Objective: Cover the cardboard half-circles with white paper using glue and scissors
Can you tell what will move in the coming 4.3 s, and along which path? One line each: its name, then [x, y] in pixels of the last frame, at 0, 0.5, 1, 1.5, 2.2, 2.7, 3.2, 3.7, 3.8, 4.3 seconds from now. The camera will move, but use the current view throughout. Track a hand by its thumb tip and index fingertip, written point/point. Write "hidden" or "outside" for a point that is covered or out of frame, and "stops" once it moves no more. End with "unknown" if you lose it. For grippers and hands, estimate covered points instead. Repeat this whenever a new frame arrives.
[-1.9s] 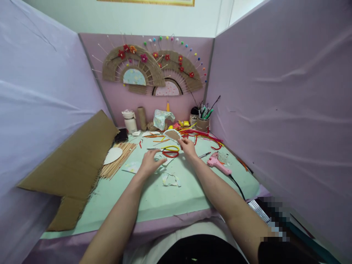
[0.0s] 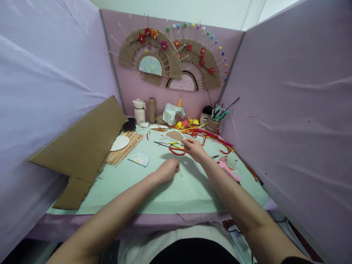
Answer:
brown cardboard half-circle with paper edging: [175, 136] [168, 149] [165, 157] [165, 157] [165, 157] [165, 157] [163, 158] [163, 161] [164, 162] [170, 166]
pale blue patterned half-circle: [139, 159] [139, 159] [143, 155] [147, 155] [150, 146] [151, 141] [148, 143] [147, 143] [147, 143] [157, 146]
left hand: [178, 170]/[182, 174] [193, 168]/[198, 167] [143, 165]/[146, 153] [149, 164]/[150, 155] [151, 153]/[152, 150] [148, 144]/[148, 146] [140, 142]/[141, 146] [142, 142]/[142, 147] [141, 141]/[141, 147] [153, 144]/[153, 146]
right hand: [181, 139]/[184, 143] [174, 149]/[176, 151] [177, 147]/[178, 145] [179, 153]/[180, 151] [176, 144]/[176, 143] [173, 142]/[173, 141] [165, 158]/[165, 147] [167, 161]/[163, 150] [169, 162]/[164, 151] [176, 167]/[168, 156]

